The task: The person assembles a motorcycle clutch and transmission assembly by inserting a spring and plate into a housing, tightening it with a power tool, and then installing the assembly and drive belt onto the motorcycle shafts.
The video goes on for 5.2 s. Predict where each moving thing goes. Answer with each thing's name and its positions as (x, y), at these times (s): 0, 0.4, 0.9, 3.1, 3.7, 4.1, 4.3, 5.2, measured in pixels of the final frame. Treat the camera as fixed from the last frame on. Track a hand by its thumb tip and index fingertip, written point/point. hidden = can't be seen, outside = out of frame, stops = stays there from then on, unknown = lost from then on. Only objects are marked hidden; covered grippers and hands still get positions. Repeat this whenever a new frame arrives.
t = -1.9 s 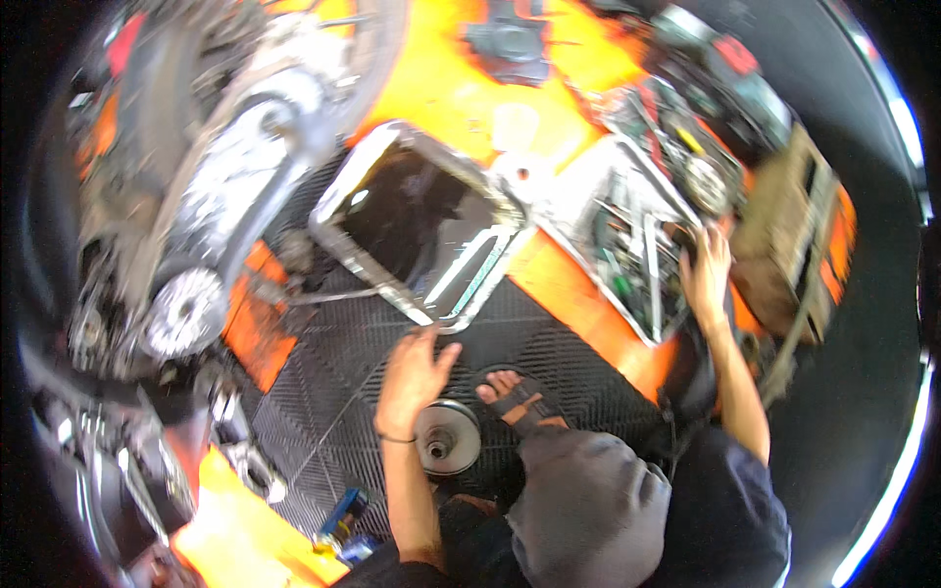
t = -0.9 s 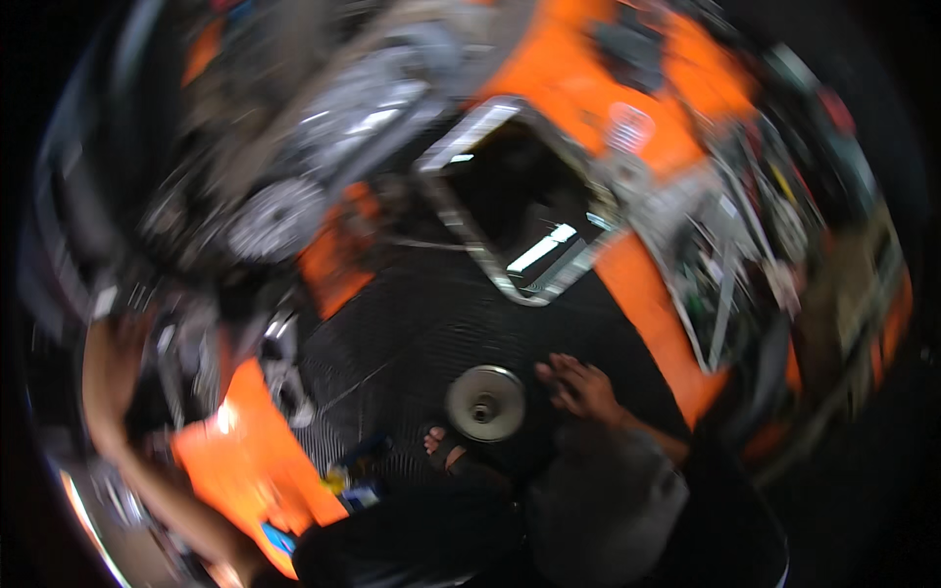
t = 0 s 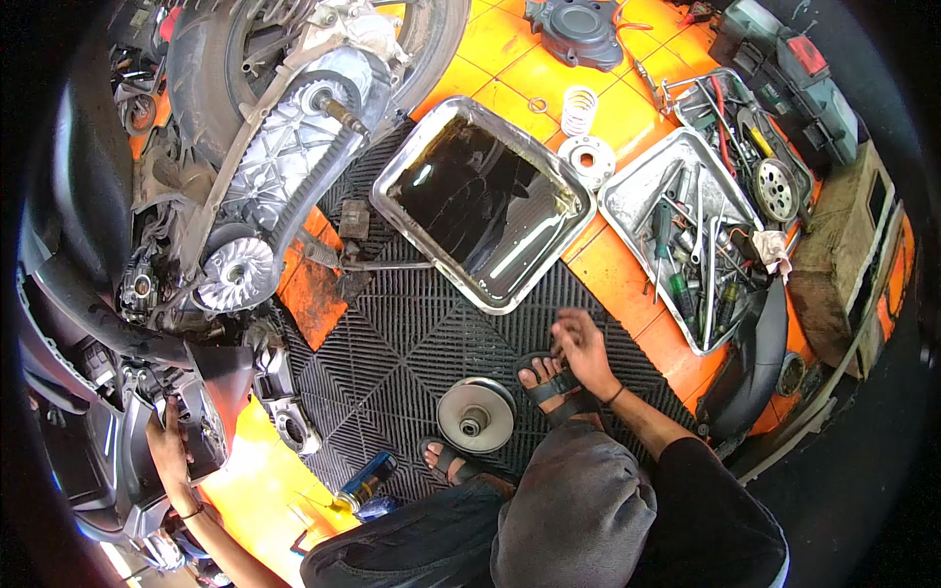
metal oil drain pan: (482, 204) (482, 204) (483, 203) (485, 201) (485, 201) (485, 196) (486, 195) (505, 161)
round metal clutch plate: (587, 160) (587, 160) (587, 160) (626, 125) (619, 377) stops
right hand: (556, 329)/(562, 315) (551, 248)/(553, 249) (548, 251)/(549, 254) (634, 119)/(643, 102) (605, 362)/(601, 341) (547, 245)/(549, 249) (555, 246)/(554, 250) (568, 205)/(568, 215)

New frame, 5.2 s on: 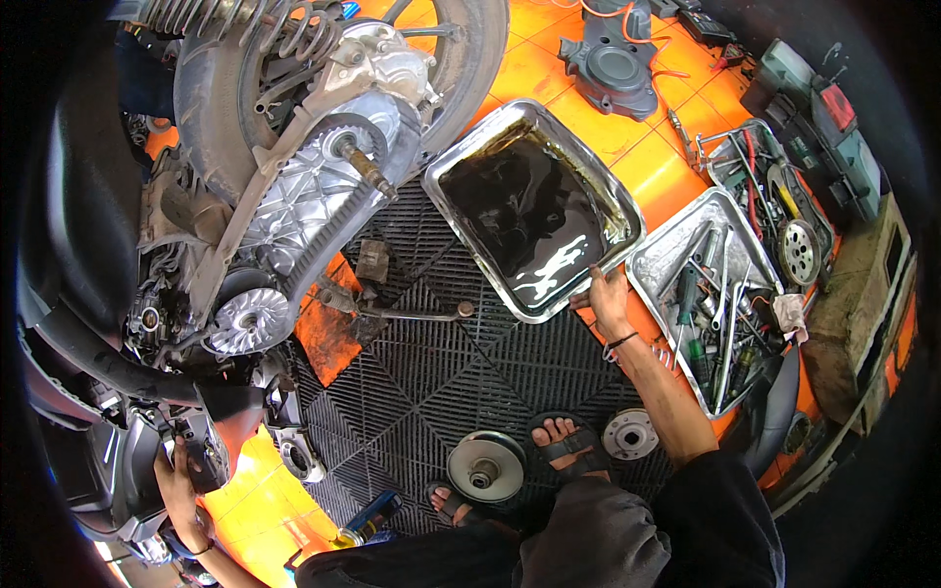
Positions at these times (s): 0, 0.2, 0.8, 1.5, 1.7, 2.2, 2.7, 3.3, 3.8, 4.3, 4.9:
metal oil drain pan: (532, 210) (541, 205) (546, 192) (551, 169) (552, 165) (560, 153) (549, 133) (530, 108) (523, 101) (507, 105) (510, 90)
left hand: (173, 438)/(180, 448) (174, 439)/(179, 446) (181, 436)/(189, 452) (177, 442)/(180, 452) (177, 444)/(178, 452) (172, 448)/(177, 457) (173, 446)/(179, 460) (174, 455)/(172, 458) (169, 454)/(164, 465) (168, 448)/(166, 464) (170, 438)/(172, 454)
right hand: (594, 263)/(593, 271) (604, 256)/(607, 263) (619, 237)/(612, 238) (621, 209)/(621, 216) (625, 203)/(623, 207) (630, 191)/(631, 200) (611, 169)/(610, 177) (579, 137)/(578, 143) (557, 111)/(553, 118) (542, 95)/(532, 95) (546, 92)/(548, 103)

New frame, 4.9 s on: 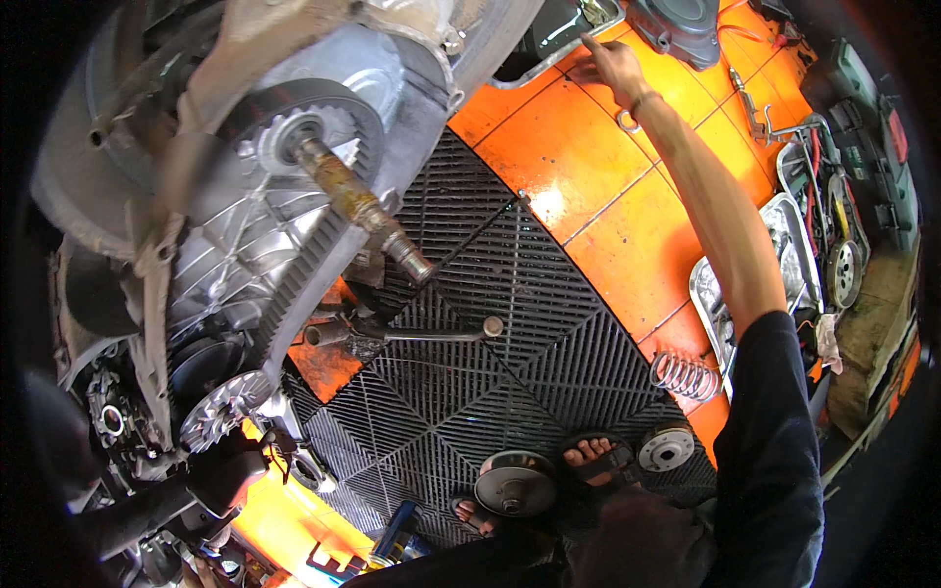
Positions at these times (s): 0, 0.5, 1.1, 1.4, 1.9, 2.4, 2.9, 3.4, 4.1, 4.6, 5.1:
left hand: (180, 521)/(186, 530) (188, 534)/(200, 536) (210, 539)/(209, 527) (220, 537)/(207, 520) outside outside outside outside outside (185, 545)/(190, 543) (172, 509)/(174, 509)
right hand: (590, 37)/(589, 51) (636, 126)/(634, 120) (639, 313)/(638, 293) (656, 307)/(645, 273) outside unknown

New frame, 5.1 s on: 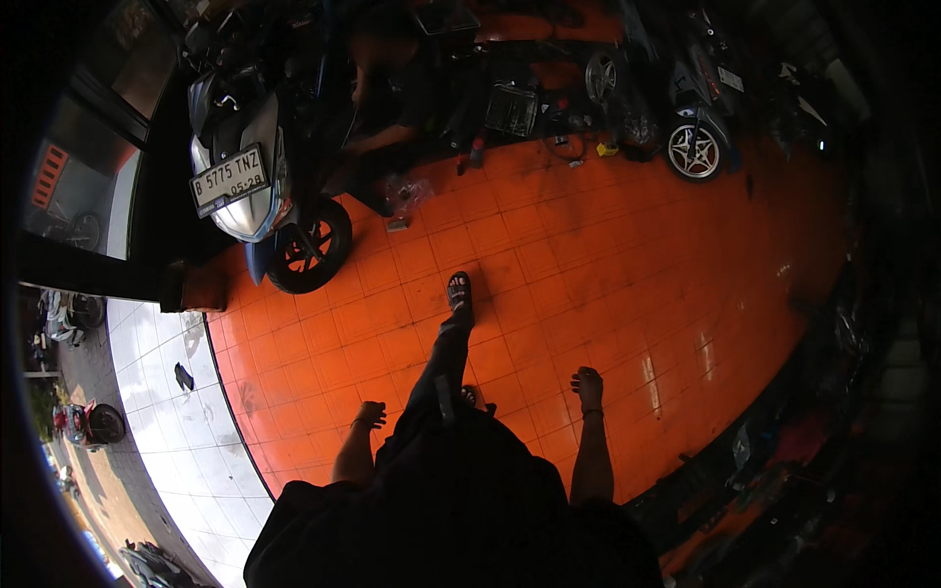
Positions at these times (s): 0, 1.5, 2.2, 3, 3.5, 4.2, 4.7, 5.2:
large black socket: hidden hidden hidden (496, 119) (502, 93) (450, 140) (457, 174) (500, 184)
small socket adapter: hidden hidden (513, 126) (566, 161) (516, 88) (462, 131) (467, 167) (507, 177)
left hand: (382, 403)/(383, 408) (520, 137)/(524, 142) (514, 131)/(514, 135) (502, 119)/(496, 124) (499, 90)/(497, 94) (443, 137)/(449, 137) (450, 173)/(455, 174) (493, 184)/(500, 184)
right hand: (576, 370)/(573, 371) (497, 131)/(495, 131) (513, 128)/(511, 129) (568, 160)/(565, 163) (518, 86)/(517, 89) (459, 132)/(458, 129) (457, 138)/(453, 130) (450, 145)/(448, 142)

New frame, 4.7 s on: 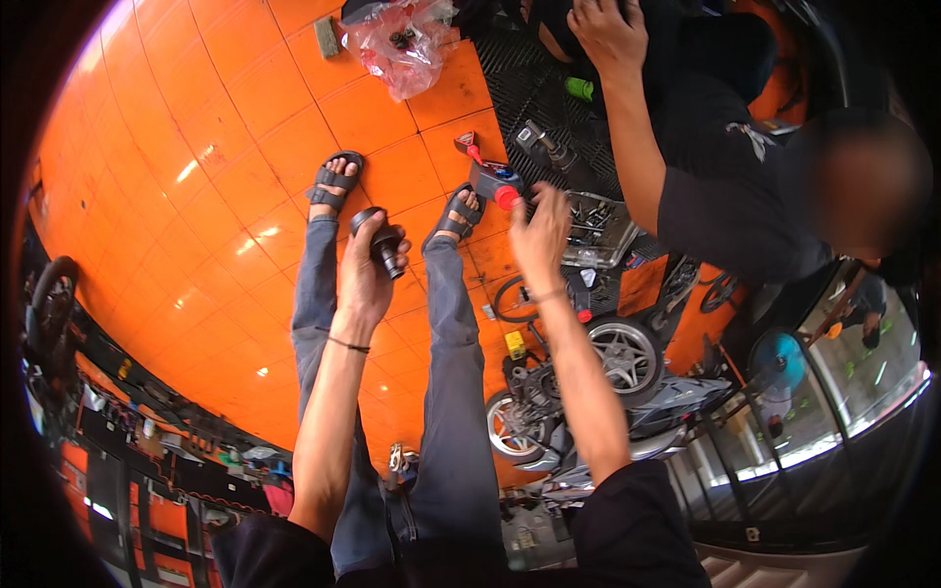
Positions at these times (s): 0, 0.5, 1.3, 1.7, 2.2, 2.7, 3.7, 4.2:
large black socket: (375, 235) (391, 293) (378, 279) (279, 341) (136, 352) (131, 362) hidden hidden
small socket adapter: (391, 263) (400, 313) (384, 296) hidden hidden hidden hidden hidden
cordless impact wrench: (544, 146) (524, 145) (550, 157) (551, 335) (344, 207) (116, 67) hidden hidden
left hand: (375, 216)/(382, 220) (389, 277)/(397, 282) (378, 258)/(385, 260) (264, 314)/(274, 315) (112, 357)/(121, 349) (113, 363)/(130, 366) unknown
right hand: (513, 199)/(542, 185) (538, 129)/(545, 126) (550, 178)/(582, 164) (542, 355)/(574, 329) (336, 241)/(389, 169) unknown

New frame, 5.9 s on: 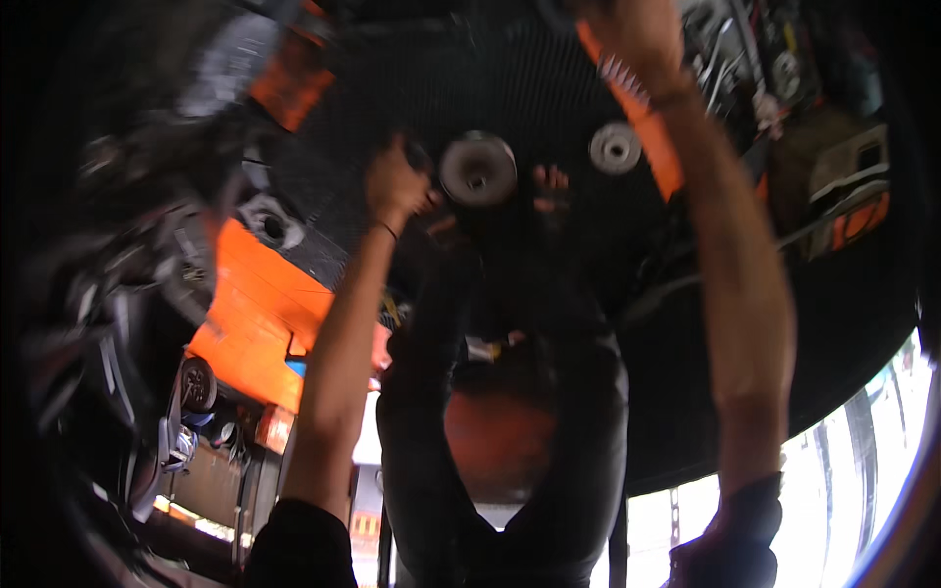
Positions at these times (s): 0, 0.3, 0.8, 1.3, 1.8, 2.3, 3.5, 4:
white coil spring: (625, 79) (625, 79) (625, 79) (625, 79) (625, 79) (523, 174) (490, 186) (482, 173)
round metal clutch pulley: (478, 169) (478, 169) (478, 169) (478, 169) (478, 169) (480, 177) (494, 164) (489, 153)
large black socket: (416, 156) (402, 137) (413, 139) (417, 116) (417, 133) stops
left hand: (425, 168)/(407, 137) (413, 147)/(402, 116) (413, 163)/(406, 118) (429, 147)/(422, 110) (412, 150)/(408, 107) (446, 180)/(429, 195) (480, 177)/(463, 172) (462, 170)/(461, 161)

